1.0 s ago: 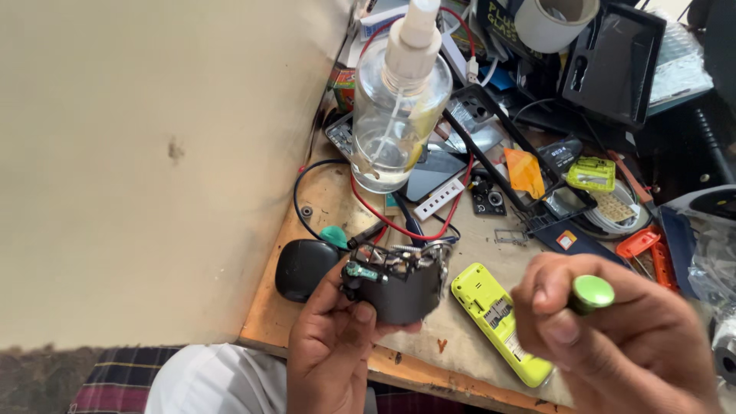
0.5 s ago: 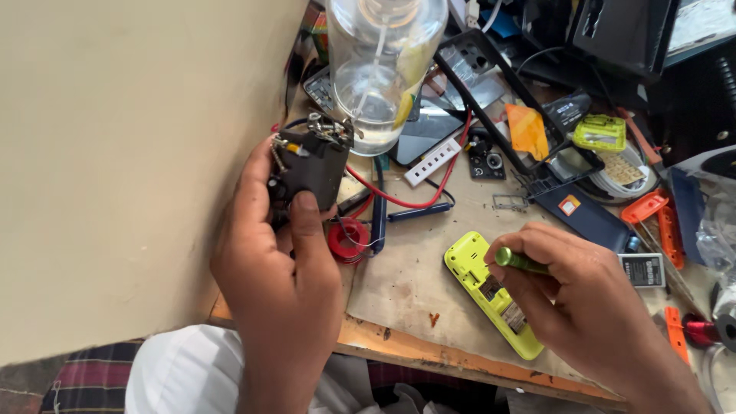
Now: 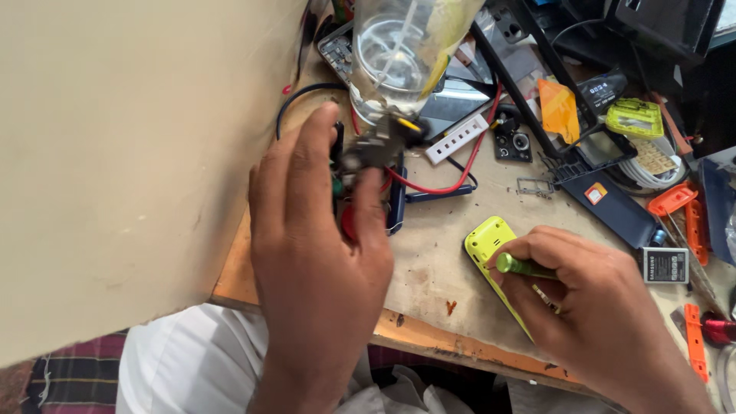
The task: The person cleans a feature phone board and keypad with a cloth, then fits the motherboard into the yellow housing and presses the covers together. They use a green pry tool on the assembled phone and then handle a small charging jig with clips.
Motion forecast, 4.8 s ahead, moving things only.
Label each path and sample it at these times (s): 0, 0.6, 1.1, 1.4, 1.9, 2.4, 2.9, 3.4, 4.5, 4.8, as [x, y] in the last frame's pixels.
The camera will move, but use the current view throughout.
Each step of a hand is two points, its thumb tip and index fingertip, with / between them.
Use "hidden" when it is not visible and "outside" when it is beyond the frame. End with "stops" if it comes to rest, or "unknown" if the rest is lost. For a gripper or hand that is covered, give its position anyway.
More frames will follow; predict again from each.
black magnet block covered with screws and metal bits: [377, 147] [385, 170] stops
green precision screwdriver: [521, 267] [572, 335] [658, 347] [637, 330] [629, 333] [622, 340] [614, 328] [624, 278] [580, 188] [560, 181]
left hand: [373, 181]/[329, 107] [521, 366]/[530, 342] [508, 330]/[498, 314] [512, 339]/[500, 320] [516, 346]/[507, 326] [520, 351]/[505, 328] [506, 341]/[495, 319] [463, 294]/[464, 257] [465, 333]/[457, 326] [467, 330]/[452, 330]
right hand: [510, 280]/[508, 266] [545, 355]/[540, 334] [703, 323]/[655, 311] [696, 319]/[653, 311] [693, 317]/[655, 312] [680, 312]/[650, 312] [684, 316]/[658, 318] [656, 285]/[671, 242] [592, 164]/[618, 115] [563, 152]/[582, 100]

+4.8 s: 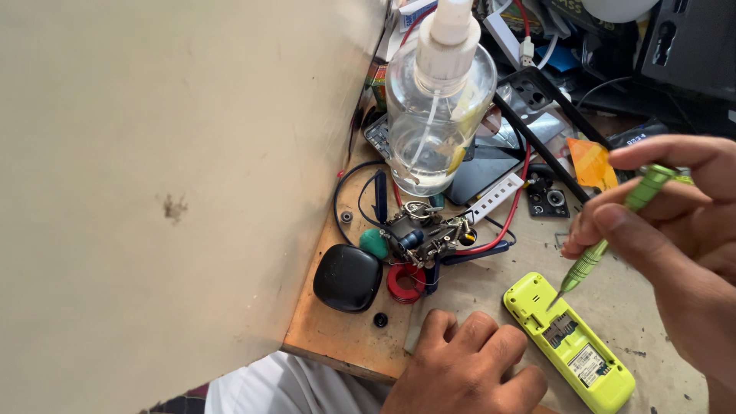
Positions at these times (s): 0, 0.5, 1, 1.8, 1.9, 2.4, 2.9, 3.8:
black magnet block covered with screws and metal bits: [425, 236] [425, 236] [433, 235] [438, 241] [432, 239] [440, 236] [459, 262] [456, 272]
green precision screwdriver: [609, 236] [533, 219] [510, 238] [525, 246] [536, 265] [510, 240] [541, 236] [554, 268]
left hand: [528, 391]/[512, 389] [535, 399]/[516, 394] [518, 370]/[513, 363] [445, 282]/[436, 273] [437, 281]/[428, 273] [418, 277]/[407, 268] [454, 292]/[437, 280] [466, 317]/[458, 314]
right hand: [607, 207]/[621, 158] [491, 233]/[487, 210] [481, 255]/[457, 219] [482, 267]/[470, 226] [477, 283]/[451, 219] [477, 258]/[458, 223] [512, 264]/[484, 239] [520, 286]/[484, 260]

